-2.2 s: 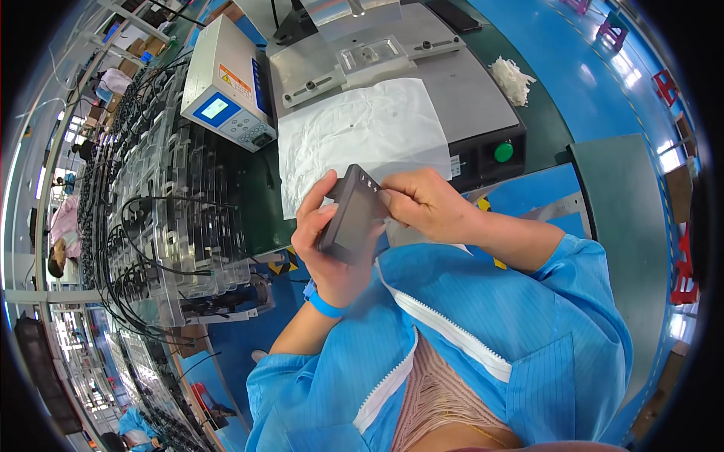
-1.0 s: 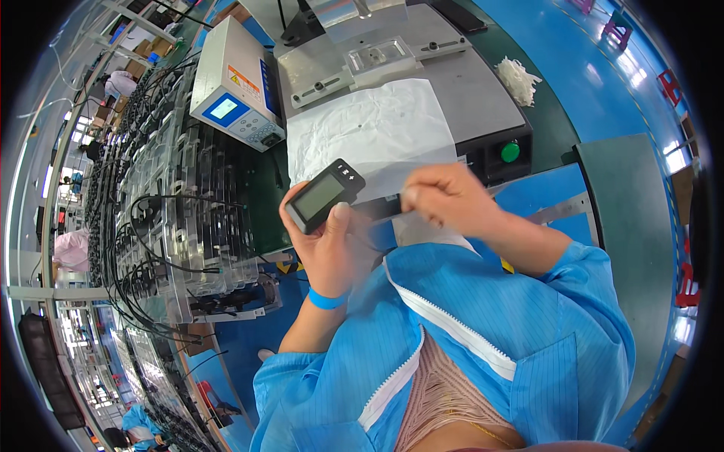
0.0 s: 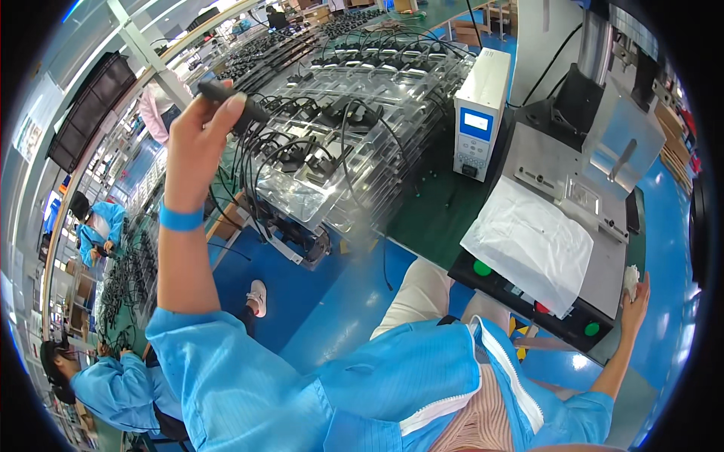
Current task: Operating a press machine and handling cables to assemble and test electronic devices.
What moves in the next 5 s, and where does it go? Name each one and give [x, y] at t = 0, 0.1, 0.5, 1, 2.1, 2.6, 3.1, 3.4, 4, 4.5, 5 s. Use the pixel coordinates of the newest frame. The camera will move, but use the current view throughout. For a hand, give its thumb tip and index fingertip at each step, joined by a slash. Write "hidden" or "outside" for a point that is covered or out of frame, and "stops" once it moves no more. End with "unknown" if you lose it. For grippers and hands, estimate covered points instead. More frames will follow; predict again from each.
black display unit with cable: [235, 103] [248, 86] [361, 61] hidden hidden hidden hidden hidden hidden hidden hidden
black display unit with cable: hidden hidden hidden hidden [399, 43] [597, 278] [607, 300] [559, 301] [531, 272] [569, 186] [583, 195]
left hand: [237, 100]/[236, 91] [253, 80]/[248, 81] [379, 65]/[348, 53] [408, 77]/[373, 76] [415, 30]/[409, 35] [568, 233]/[571, 231] [570, 294]/[601, 285] [548, 297]/[570, 295] [525, 261]/[539, 257] [552, 195]/[563, 177] [569, 198]/[575, 181]
right hand: [633, 291]/[637, 277] [635, 293]/[639, 279] [636, 300]/[634, 302] [633, 311]/[635, 311] [648, 304]/[646, 305] [596, 297]/[619, 256] [596, 298]/[600, 287] [578, 298]/[585, 284] [579, 235]/[580, 232] [591, 257]/[596, 239] [594, 276]/[597, 266]

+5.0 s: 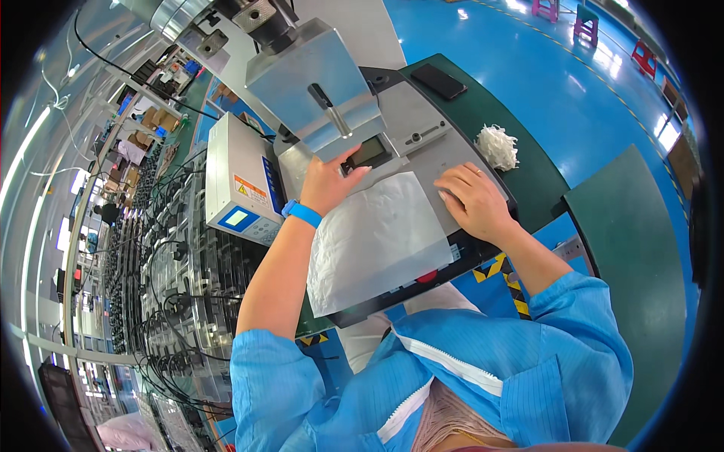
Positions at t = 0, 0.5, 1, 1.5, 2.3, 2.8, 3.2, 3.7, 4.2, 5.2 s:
white plastic sheet: [377, 241] [377, 241] [377, 241] [373, 226] [372, 183] [372, 183] [372, 183] [375, 186] [381, 236] [384, 233]
left hand: [362, 168]/[353, 148] [360, 171]/[357, 151] [359, 171]/[352, 152] [312, 237]/[294, 216] [353, 307]/[317, 268] [340, 283]/[311, 246] [340, 237]/[324, 214] [313, 246]/[314, 238] [334, 297]/[327, 284] [336, 314]/[325, 300]
right hand: [448, 194]/[441, 185] [416, 148]/[406, 135] [415, 142]/[415, 139] [402, 152]/[403, 150] [499, 218]/[492, 163] [481, 189]/[471, 148] [446, 161]/[435, 145] [455, 168]/[449, 164] [437, 174]/[426, 159] [376, 162]/[369, 151]

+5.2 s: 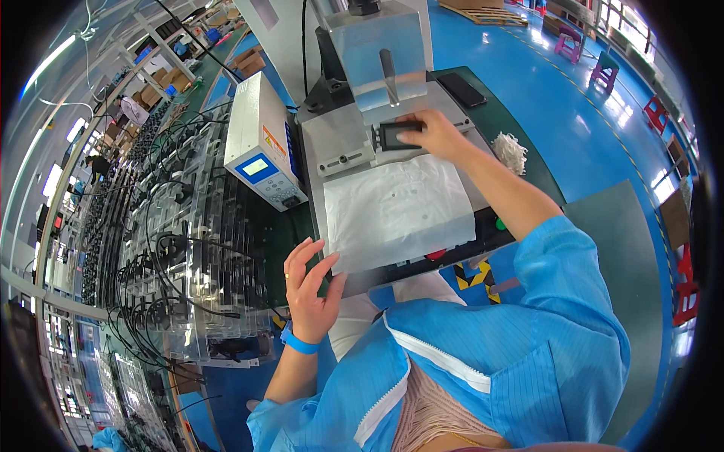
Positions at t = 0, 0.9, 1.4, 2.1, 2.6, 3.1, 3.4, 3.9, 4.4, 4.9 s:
black display unit with cable: [398, 136] [357, 275] [363, 272] [321, 263] [327, 266] [327, 285] [174, 366] [87, 291] [157, 191] [101, 194]
small white peel-off strip: hidden hidden hidden [424, 311] [517, 150] hidden hidden hidden hidden hidden
left hand: [343, 278]/[338, 260] [374, 300]/[367, 263] [381, 302]/[368, 257] [348, 277]/[325, 244] [346, 283]/[322, 245] [343, 308]/[319, 265] [207, 383]/[149, 330] [99, 293]/[86, 293] [168, 193]/[146, 204] [111, 193]/[102, 210]
right hand: [403, 142]/[398, 132] [406, 259]/[398, 256] [410, 260]/[404, 260] [454, 314]/[445, 312] [527, 156]/[520, 147] [523, 167]/[515, 145] [522, 146]/[519, 141] [537, 164]/[537, 152] [550, 187]/[551, 179] [554, 192]/[552, 185]

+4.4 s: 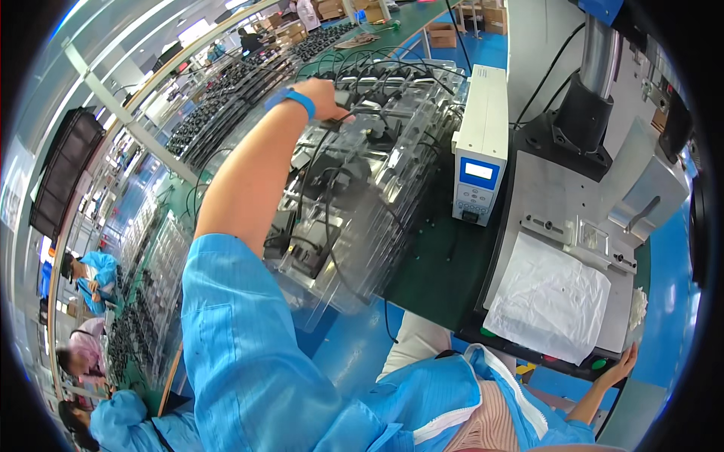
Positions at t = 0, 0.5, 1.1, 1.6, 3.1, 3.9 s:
black display unit with cable: [337, 104] [263, 65] [258, 130] hidden hidden hidden
black display unit with cable: hidden hidden hidden hidden [582, 406] [590, 390]
left hand: [349, 115]/[314, 108] [276, 72]/[254, 82] [265, 130]/[250, 123] [269, 128]/[261, 125] [567, 424]/[596, 396] [565, 412]/[597, 391]
right hand: [629, 351]/[634, 344] [629, 357]/[631, 349] [628, 370]/[631, 358] [626, 370]/[629, 360] [579, 419]/[591, 409] [602, 388]/[605, 375]

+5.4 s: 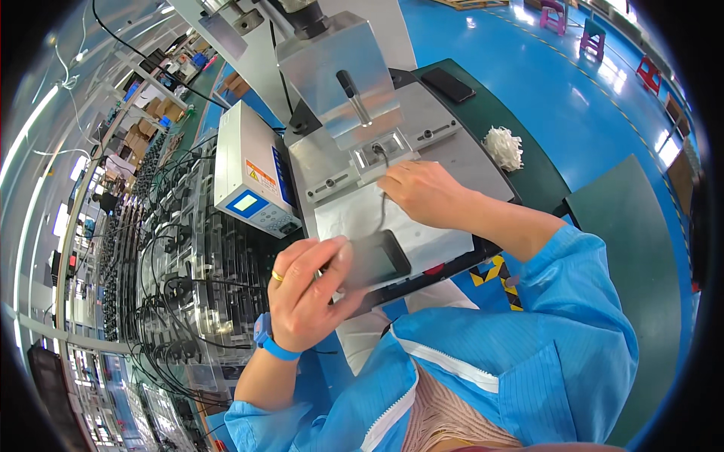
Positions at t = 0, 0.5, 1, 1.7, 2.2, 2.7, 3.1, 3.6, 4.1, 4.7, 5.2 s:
black display unit with cable: [369, 261] [360, 157] [378, 149] stops
white plastic sheet: [390, 226] [390, 226] [390, 226] [390, 226] [395, 229] [398, 177] [405, 175] [405, 175] [405, 175] [404, 175] [380, 229]
left hand: [353, 278]/[353, 251] [357, 176]/[349, 151] [375, 162]/[370, 142] [378, 158]/[372, 139] [331, 210]/[320, 201] [326, 178]/[320, 175] [342, 254]/[316, 222] [357, 296]/[325, 253] [355, 239]/[340, 204] [350, 217]/[348, 205] [321, 275]/[320, 270]
right hand: [392, 191]/[390, 184] [460, 177]/[449, 164] [481, 176]/[474, 169] [396, 114]/[392, 109] [444, 163]/[445, 162] [438, 113]/[435, 107] [496, 175]/[491, 134] [508, 216]/[504, 164] [461, 148]/[451, 125] [455, 134]/[449, 107] [444, 154]/[434, 137]

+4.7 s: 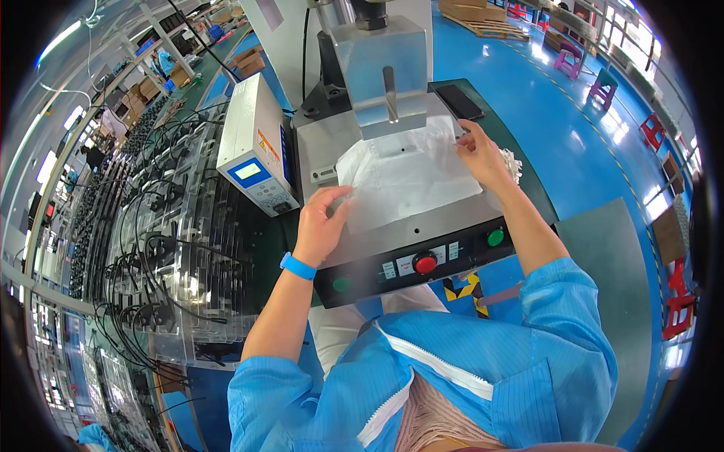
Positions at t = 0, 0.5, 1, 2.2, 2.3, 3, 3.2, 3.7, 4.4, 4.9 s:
black display unit with cable: [391, 145] [391, 145] [383, 144] [377, 355] [374, 349] [346, 283] [347, 282] [343, 291] [305, 278] [322, 282]
white plastic sheet: [407, 175] [377, 222] [373, 223] stops
left hand: [351, 205]/[350, 193] [310, 259]/[310, 253] [366, 275]/[362, 240] [392, 359]/[380, 315] [393, 363]/[384, 313] [361, 313]/[351, 272] [362, 312]/[352, 272] [361, 314]/[349, 274] [318, 295]/[304, 260] [321, 303]/[313, 273]
right hand: [461, 147]/[460, 121] [450, 162]/[442, 144] [384, 129]/[383, 122] [395, 338]/[390, 340] [399, 343]/[392, 346] [391, 283]/[389, 282] [391, 279]/[391, 279] [389, 290]/[386, 288] [517, 188]/[512, 170] [513, 178]/[509, 157]

